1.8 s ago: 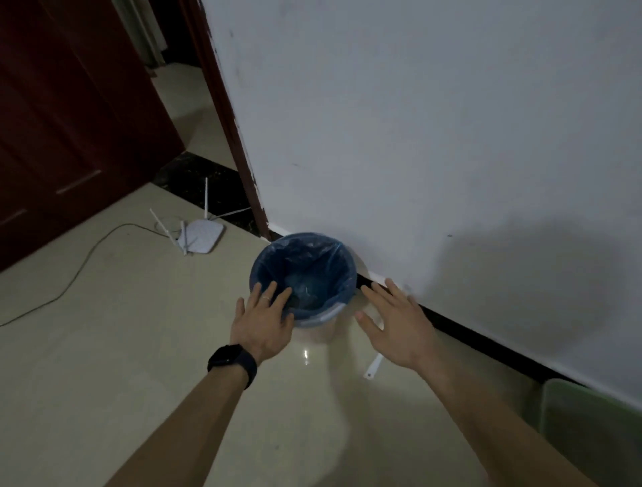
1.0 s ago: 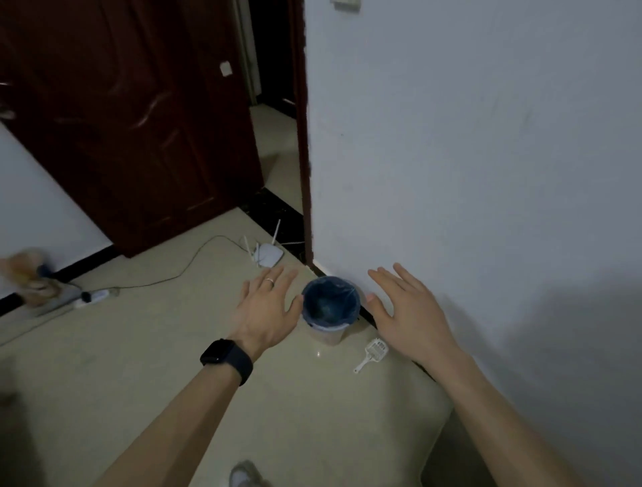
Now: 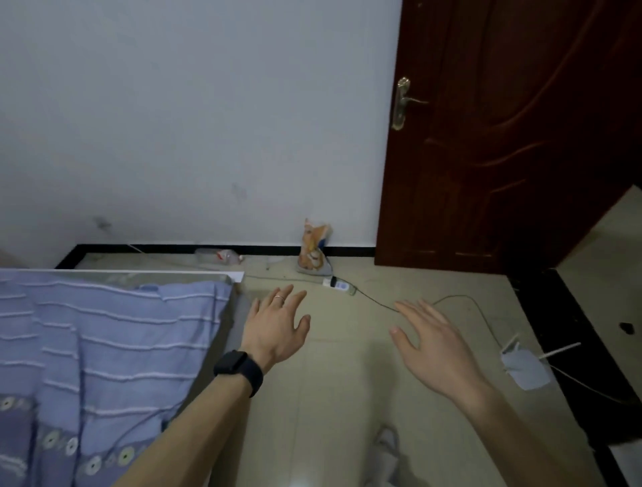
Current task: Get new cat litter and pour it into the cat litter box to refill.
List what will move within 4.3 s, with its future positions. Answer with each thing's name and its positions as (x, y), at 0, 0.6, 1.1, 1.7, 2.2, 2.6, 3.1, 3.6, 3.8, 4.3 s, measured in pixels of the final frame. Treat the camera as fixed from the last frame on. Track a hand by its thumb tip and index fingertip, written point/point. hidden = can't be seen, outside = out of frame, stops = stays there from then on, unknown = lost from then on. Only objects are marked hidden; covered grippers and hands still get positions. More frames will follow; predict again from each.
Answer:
orange, blue and white cat litter bag: (315, 248) (315, 248) (315, 248) (315, 248) (315, 249) (316, 254) (315, 246) (329, 224) (337, 234) (373, 343)
left hand: (308, 313)/(302, 287) (289, 208)/(285, 201) (293, 201)/(294, 197) (307, 219)/(315, 212) (312, 231)/(314, 230) (314, 238)/(309, 239) (309, 224)/(309, 227) (323, 184)/(323, 187) (334, 189)/(337, 193) (385, 293)/(397, 314)
right hand: (395, 326)/(396, 299) (333, 193)/(333, 187) (320, 198)/(324, 201) (320, 213)/(319, 223) (327, 235)/(324, 237) (326, 244)/(324, 245) (321, 232)/(318, 234) (326, 203)/(337, 203) (339, 214)/(335, 221) (362, 316)/(368, 329)

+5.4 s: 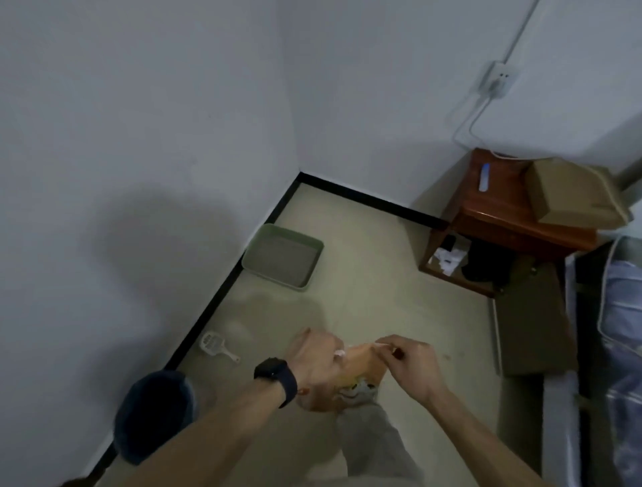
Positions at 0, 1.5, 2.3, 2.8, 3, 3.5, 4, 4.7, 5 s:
orange, blue and white cat litter bag: (348, 378) (306, 172) (307, 219) (309, 230) (309, 232) (309, 233) (306, 231) (305, 244) (305, 240)
left hand: (345, 351)/(335, 356) (262, 161)/(263, 162) (280, 218)/(282, 222) (290, 230)/(291, 235) (285, 225)/(289, 236) (295, 237)/(293, 236) (294, 237)/(293, 239) (292, 245)/(293, 248) (294, 243)/(294, 246)
right hand: (376, 352)/(375, 345) (347, 193)/(352, 189) (337, 229)/(340, 230) (336, 239)/(339, 240) (337, 242)/(340, 241) (327, 236)/(331, 238) (320, 236)/(326, 236) (319, 245)/(324, 249) (320, 243)/(324, 245)

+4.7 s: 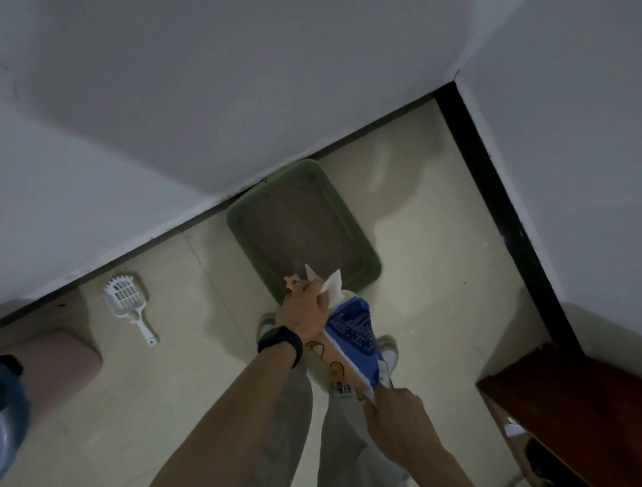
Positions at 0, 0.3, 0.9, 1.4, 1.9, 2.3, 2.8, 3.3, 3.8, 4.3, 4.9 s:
orange, blue and white cat litter bag: (344, 336) (349, 332) (348, 330) (372, 335) (374, 349) (358, 340) (376, 344) (381, 348) (411, 368) (430, 398) (414, 404)
left hand: (321, 292)/(319, 290) (326, 292)/(325, 288) (321, 285)/(318, 286) (356, 285)/(355, 285) (355, 296)/(353, 299) (337, 286)/(331, 287) (366, 323)/(355, 296) (406, 347)/(402, 330) (440, 397)/(427, 380) (437, 429)/(429, 411) (357, 409)/(346, 406)
right hand: (365, 389)/(370, 395) (371, 388)/(378, 401) (375, 383)/(381, 388) (397, 394)/(405, 409) (396, 411)/(401, 422) (391, 400)/(395, 400) (407, 395)/(406, 398) (399, 406)/(397, 403) (424, 415)/(437, 386) (465, 434)/(463, 442) (472, 435)/(461, 435)

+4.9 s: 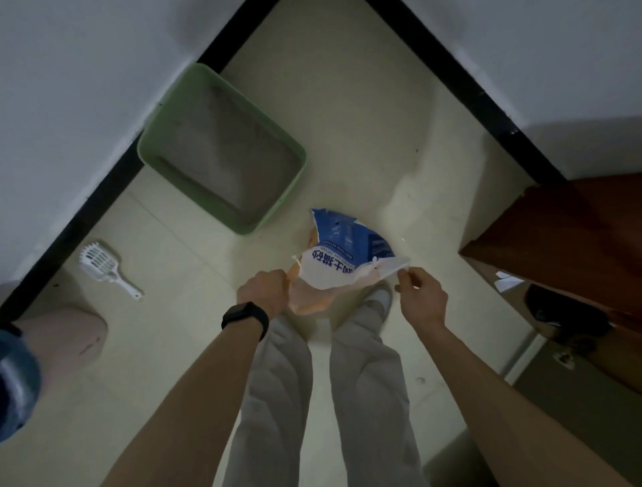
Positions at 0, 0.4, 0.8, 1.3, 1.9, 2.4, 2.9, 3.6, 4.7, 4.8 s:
orange, blue and white cat litter bag: (342, 260) (353, 257) (348, 257) (344, 256) (342, 250) (297, 332) outside outside outside outside
left hand: (285, 278)/(279, 282) (299, 268)/(295, 273) (291, 263)/(295, 270) (312, 260)/(306, 268) (314, 299)/(320, 300) outside outside outside outside outside
right hand: (404, 270)/(399, 276) (400, 273)/(406, 267) (394, 276)/(401, 264) (373, 277)/(367, 279) (327, 304)/(340, 302) (235, 485)/outside outside outside outside outside

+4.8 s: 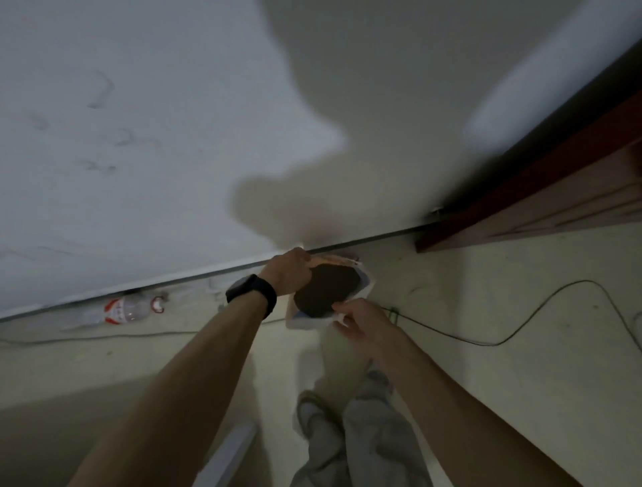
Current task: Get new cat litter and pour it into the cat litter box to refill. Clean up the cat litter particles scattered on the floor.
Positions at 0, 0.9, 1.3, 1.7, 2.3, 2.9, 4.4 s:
orange, blue and white cat litter bag: (328, 290) (321, 259) (321, 259) (321, 259) hidden hidden hidden
left hand: (305, 267)/(304, 258) (308, 327)/(311, 302) outside unknown
right hand: (332, 309)/(334, 304) (381, 340)/(379, 320) unknown

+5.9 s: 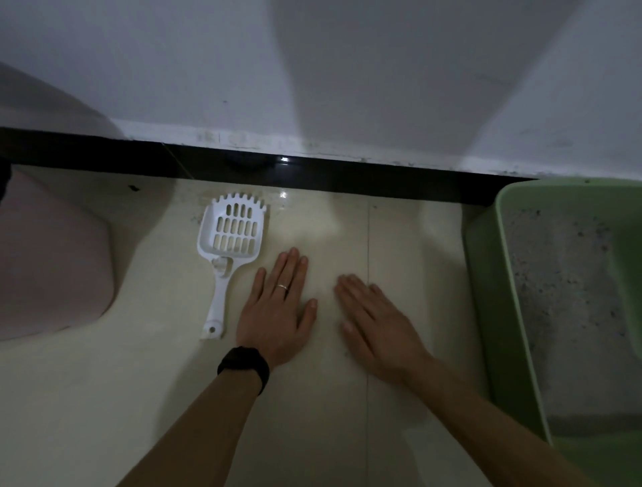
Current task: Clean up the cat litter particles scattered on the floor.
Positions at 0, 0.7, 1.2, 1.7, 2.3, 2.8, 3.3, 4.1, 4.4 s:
left hand: (311, 300)/(299, 258) (310, 298)/(299, 256) (310, 301)/(301, 258) (334, 341)/(335, 298) (314, 265)/(315, 230) (339, 391)/(354, 349) (353, 385)/(358, 339) (331, 444)/(343, 385) (328, 459)/(328, 383)
right hand: (345, 321)/(342, 284) (340, 285)/(335, 253) (373, 309)/(382, 273) (382, 350)/(391, 313) (393, 351)/(406, 318) (391, 394)/(415, 358) (361, 439)/(378, 389) (331, 463)/(378, 388) (368, 412)/(395, 359)

